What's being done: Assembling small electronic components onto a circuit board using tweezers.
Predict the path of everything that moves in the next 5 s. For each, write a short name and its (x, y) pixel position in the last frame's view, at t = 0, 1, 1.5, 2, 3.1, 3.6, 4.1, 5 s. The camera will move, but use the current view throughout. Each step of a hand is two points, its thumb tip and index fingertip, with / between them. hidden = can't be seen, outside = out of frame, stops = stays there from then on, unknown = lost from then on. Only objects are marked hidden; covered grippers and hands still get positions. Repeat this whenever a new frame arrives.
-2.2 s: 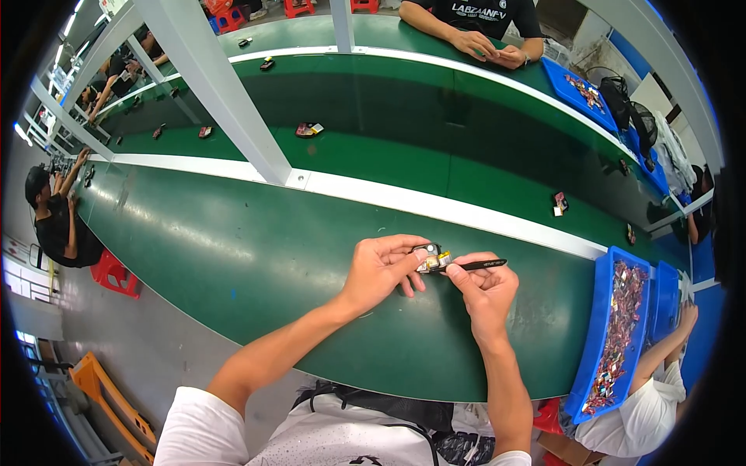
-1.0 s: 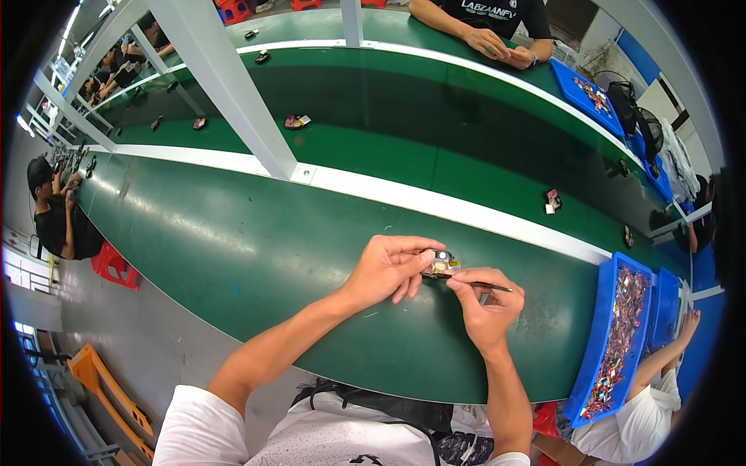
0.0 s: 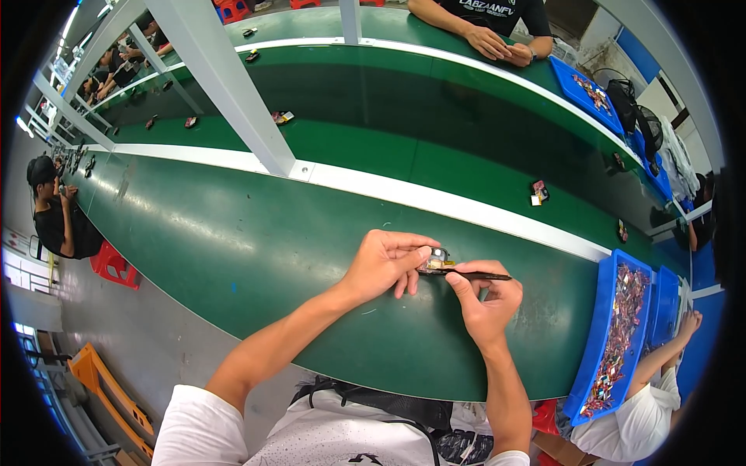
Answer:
small black circuit board module: (435, 261) (439, 265) (437, 262) (440, 257) (411, 165) (383, 139) stops
small black circuit board module: (539, 191) (539, 191) (539, 191) (539, 191) (539, 191) (539, 191) (515, 185) (454, 275)
left hand: (428, 250)/(436, 246) (431, 253)/(439, 250) (429, 252)/(437, 248) (432, 254)/(437, 246) (403, 150)/(404, 145) (471, 147)/(472, 142) (474, 159)/(467, 158) (427, 235)/(421, 238)
right hand: (451, 271)/(457, 268) (447, 278)/(452, 276) (445, 276)/(452, 273) (448, 275)/(453, 273) (464, 260)/(471, 259) (457, 263)/(465, 263) (458, 262)/(465, 262) (459, 261)/(466, 256)

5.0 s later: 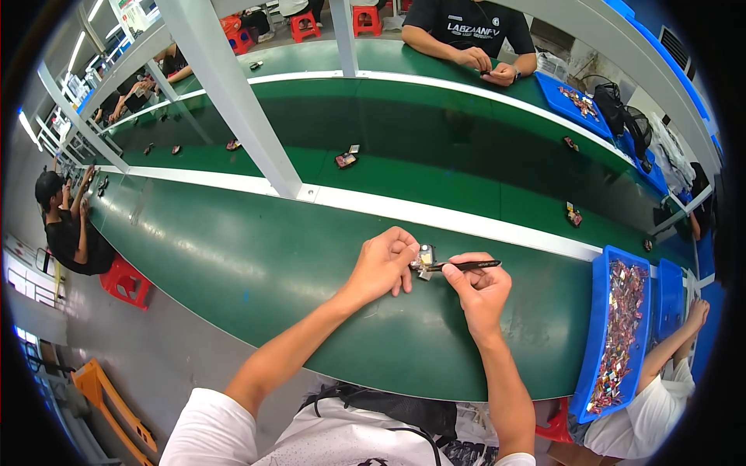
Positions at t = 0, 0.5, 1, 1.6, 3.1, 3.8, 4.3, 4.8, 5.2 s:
black tweezers: (466, 266) (465, 270) (466, 267) (468, 266) (468, 273) (463, 281) (468, 286) (473, 283) (474, 283)
left hand: (418, 247)/(414, 250) (419, 251)/(417, 252) (422, 254)/(421, 251) (420, 254)/(423, 252) (425, 261)/(435, 253) (422, 257)/(432, 250) (431, 259)/(438, 255) (433, 260)/(440, 258) (434, 257)/(440, 262)
right hand: (447, 267)/(454, 262) (449, 268)/(454, 264) (450, 265)/(455, 260) (451, 269)/(455, 263) (448, 272)/(453, 269) (442, 276)/(449, 270) (446, 280)/(448, 276) (451, 277)/(454, 277) (450, 279)/(454, 278)

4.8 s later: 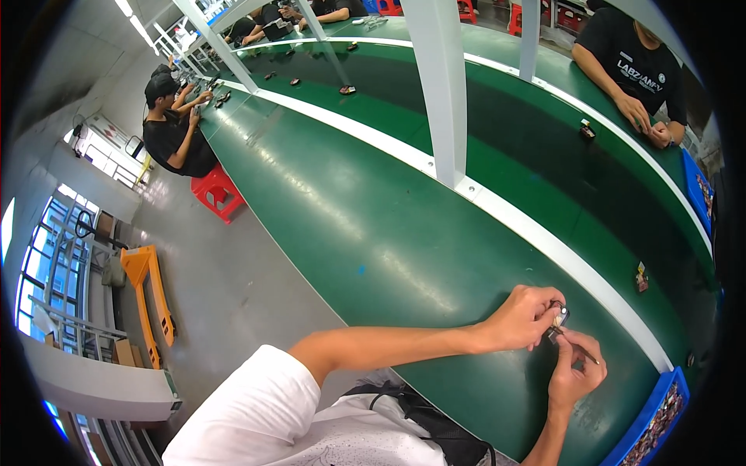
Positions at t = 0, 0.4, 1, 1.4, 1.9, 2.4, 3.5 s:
black tweezers: (579, 349) (580, 350) (585, 342) (598, 351) (576, 342) (572, 339) (592, 346)
small black circuit board module: (557, 320) (557, 325) (560, 319) (572, 221) (541, 197) stops
small black circuit board module: (641, 277) (641, 277) (641, 277) (641, 277) (641, 277) (628, 266) (560, 327)
left hand: (557, 309)/(562, 310) (560, 308)/(561, 314) (564, 294)/(564, 300) (555, 203)/(556, 192) (626, 250)/(630, 243) (621, 248)/(601, 261) (551, 315)/(550, 309)
right hand: (563, 334)/(568, 336) (562, 336)/(567, 337) (575, 336)/(581, 334) (586, 337)/(592, 336) (567, 335)/(576, 335) (564, 333)/(574, 333) (577, 337)/(584, 334)

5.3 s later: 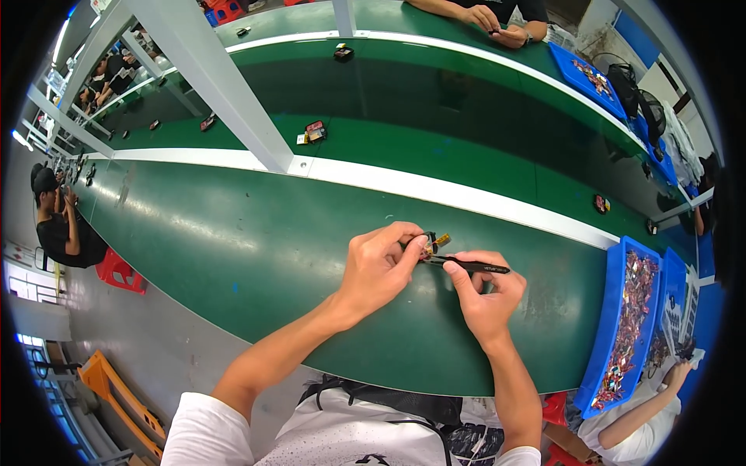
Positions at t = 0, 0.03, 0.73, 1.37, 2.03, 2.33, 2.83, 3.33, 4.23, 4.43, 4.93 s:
small black circuit board module: (428, 246) (426, 245) (428, 249) (429, 251) (424, 259) (424, 259) (433, 254) (433, 259) (427, 270) (425, 268) (436, 263)
left hand: (421, 241)/(420, 233) (420, 240)/(420, 232) (422, 238)/(422, 238) (423, 240)/(424, 237) (420, 246)/(420, 247) (421, 245)/(419, 247) (427, 242)/(433, 242) (425, 242)/(432, 245) (432, 247)/(437, 250) (430, 244)/(437, 248) (430, 245)/(442, 246)
right hand: (452, 261)/(460, 257) (451, 261)/(459, 257) (454, 258)/(463, 251) (460, 258)/(466, 250) (452, 261)/(458, 255) (453, 262)/(458, 257) (463, 259)/(466, 253) (459, 263)/(465, 254) (452, 273)/(460, 273) (452, 270)/(460, 268) (452, 268)/(460, 266)

